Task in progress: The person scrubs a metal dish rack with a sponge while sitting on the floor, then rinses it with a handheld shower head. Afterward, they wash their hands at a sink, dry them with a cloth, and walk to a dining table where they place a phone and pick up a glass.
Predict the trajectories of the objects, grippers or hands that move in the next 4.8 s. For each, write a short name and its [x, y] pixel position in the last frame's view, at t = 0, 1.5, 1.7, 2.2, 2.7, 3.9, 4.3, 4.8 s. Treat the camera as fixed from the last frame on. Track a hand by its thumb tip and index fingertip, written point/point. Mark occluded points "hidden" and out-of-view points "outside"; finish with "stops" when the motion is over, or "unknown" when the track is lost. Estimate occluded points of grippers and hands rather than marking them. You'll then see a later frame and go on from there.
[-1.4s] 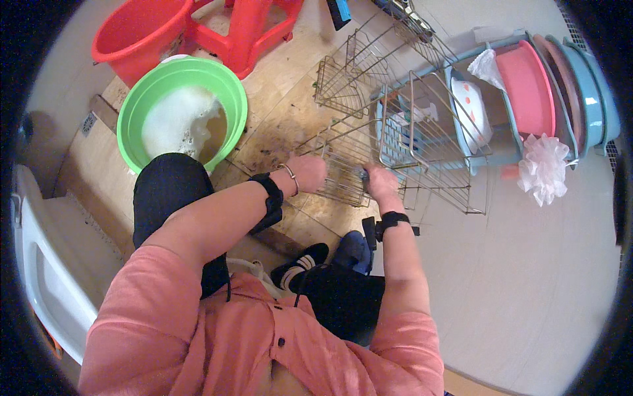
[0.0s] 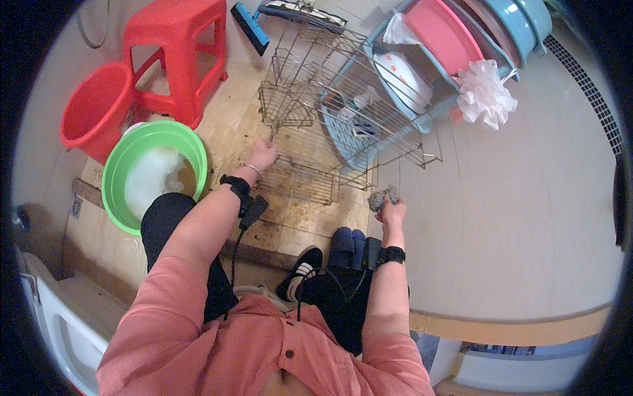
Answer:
rectangular metal wire dish rack: [348, 134] [365, 129] [353, 127] [345, 122] [339, 130] stops
steel wool scrubber: [382, 199] [372, 181] [371, 182] [367, 182] [336, 197] hidden [172, 187] [172, 187]
left hand: [277, 146]/[271, 150] [324, 109]/[340, 67] [313, 109]/[324, 77] [317, 109]/[326, 86] [254, 102]/[252, 87] [186, 93]/[188, 93] [181, 140]/[180, 139] [161, 141]/[165, 141]
right hand: [384, 195]/[386, 197] [382, 178]/[382, 178] [379, 179]/[379, 179] [374, 179]/[374, 180] [336, 194]/[342, 194] [278, 158]/[281, 171] [262, 157]/[258, 165] [280, 170]/[272, 180]

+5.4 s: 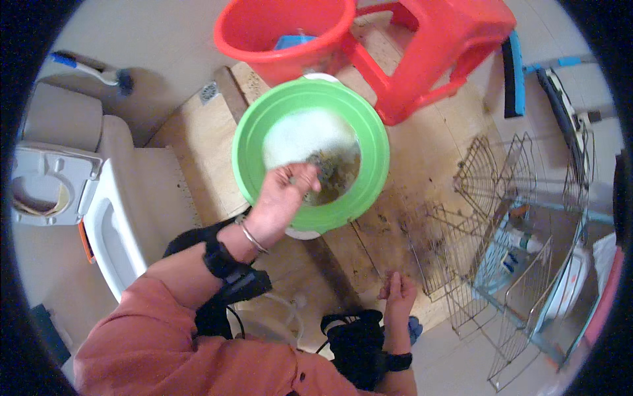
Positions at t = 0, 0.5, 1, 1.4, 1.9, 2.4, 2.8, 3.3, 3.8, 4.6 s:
left hand: [314, 170]/[320, 181] [312, 203]/[314, 207] outside unknown
right hand: [394, 275]/[387, 277] [361, 258]/[352, 265] [391, 208]/[372, 222] [530, 151]/[516, 179] unknown

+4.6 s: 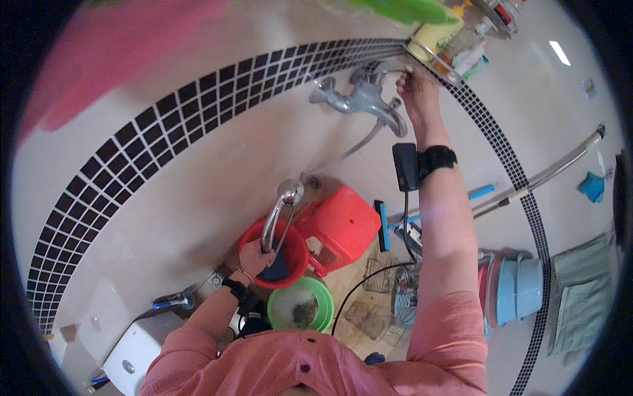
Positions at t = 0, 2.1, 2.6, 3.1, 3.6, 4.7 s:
chrome handheld shower head: [279, 209] [398, 311] [408, 344] [410, 357] [413, 350] [415, 370]
left hand: [272, 254]/[266, 250] [370, 322]/[370, 316] [379, 345]/[381, 341] [409, 337]/[408, 338] [414, 334]/[414, 333] [384, 333]/[396, 326]
right hand: [413, 69]/[408, 72] [406, 306]/[407, 303] [412, 344]/[408, 341] [408, 353]/[404, 356] [411, 347]/[407, 350] [418, 367]/[415, 366]

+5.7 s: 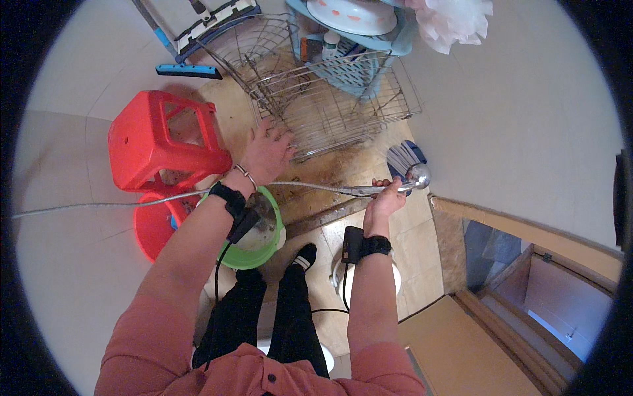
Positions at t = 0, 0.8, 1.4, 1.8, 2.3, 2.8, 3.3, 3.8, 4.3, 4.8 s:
chrome handheld shower head: [398, 186] [354, 202] [352, 203] [343, 202] [395, 223] [424, 219] [501, 227] [488, 217] [477, 206] [458, 185]
left hand: [290, 151]/[290, 137] [292, 149]/[292, 145] [286, 152]/[286, 146] [289, 152]/[289, 148] [282, 156]/[280, 150] [274, 159]/[273, 152] [267, 162]/[266, 156] stops
right hand: [396, 177]/[395, 180] [352, 195]/[350, 203] [349, 193]/[348, 201] [337, 196]/[337, 202] [397, 216]/[392, 219] [432, 212]/[427, 214] [509, 217]/[500, 222] [494, 207]/[484, 214] [480, 196]/[474, 200] [460, 172]/[454, 180]

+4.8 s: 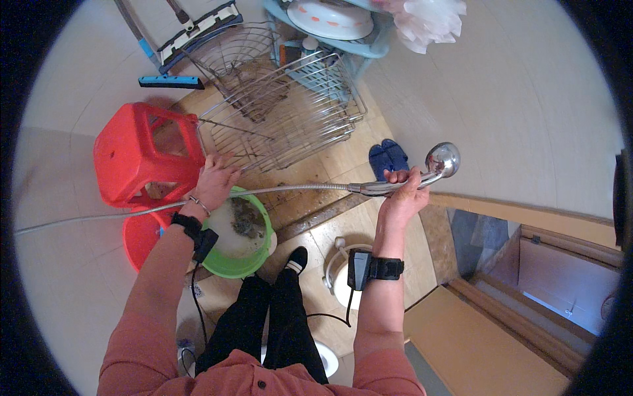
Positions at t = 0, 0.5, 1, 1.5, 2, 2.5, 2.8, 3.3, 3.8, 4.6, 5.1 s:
rectangular metal wire dish rack: [284, 114] [283, 115] [282, 116] [287, 117] [288, 117] [288, 117] [288, 117] [289, 117] [290, 114] [315, 112] [346, 113]
chrome handheld shower head: [415, 180] [397, 168] [423, 181] [421, 177] [416, 167] [422, 165] [420, 168] [404, 202] [399, 219] [376, 220] [361, 215]
left hand: [236, 175]/[236, 169] [236, 178]/[234, 172] [236, 177]/[236, 171] [239, 177]/[239, 172] [240, 178]/[240, 173] [241, 178]/[241, 173] [242, 179]/[241, 174] [243, 178]/[242, 172] [242, 172]/[242, 165] [275, 157]/[272, 152] [308, 151]/[300, 148]
right hand: [417, 166]/[411, 175] [396, 159]/[392, 168] [428, 169]/[420, 180] [423, 166]/[413, 175] [413, 153]/[406, 166] [419, 152]/[412, 165] [418, 155]/[409, 166] [406, 194]/[403, 200] [402, 211]/[399, 214] [376, 212]/[373, 215] [355, 215]/[354, 219]

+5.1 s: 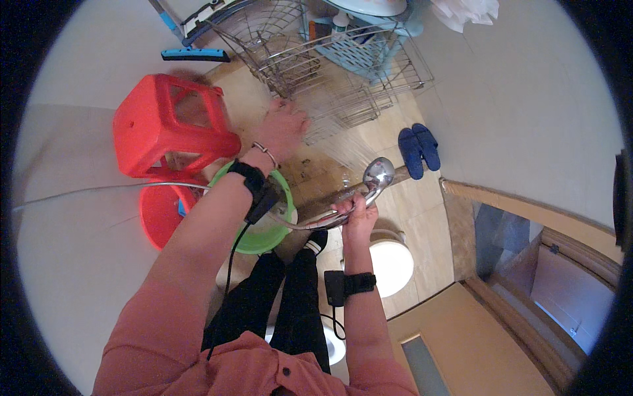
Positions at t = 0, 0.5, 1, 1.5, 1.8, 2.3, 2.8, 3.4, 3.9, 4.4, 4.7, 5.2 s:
chrome handheld shower head: [362, 195] [343, 182] [337, 170] [290, 168] [276, 181] [240, 168] [231, 154] [255, 172] [312, 197] [309, 210] [327, 205] [376, 204]
left hand: [307, 122]/[300, 119] [322, 139]/[331, 127] [305, 209]/[306, 182] [275, 211]/[263, 195] [259, 221]/[254, 207] [238, 215]/[234, 194] [237, 195]/[232, 177] [250, 215]/[243, 197] [284, 227]/[287, 212] [310, 163]/[323, 163] [313, 168]/[329, 164] [290, 200]/[296, 194]
right hand: [355, 194]/[354, 198] [332, 184]/[331, 195] [319, 170]/[315, 183] [311, 160]/[289, 160] [296, 142]/[290, 138] [289, 127]/[286, 133] [318, 121]/[326, 105] [324, 129]/[331, 109] [294, 208]/[296, 202] [295, 231]/[296, 223] [311, 218]/[312, 211] [362, 202]/[362, 201]

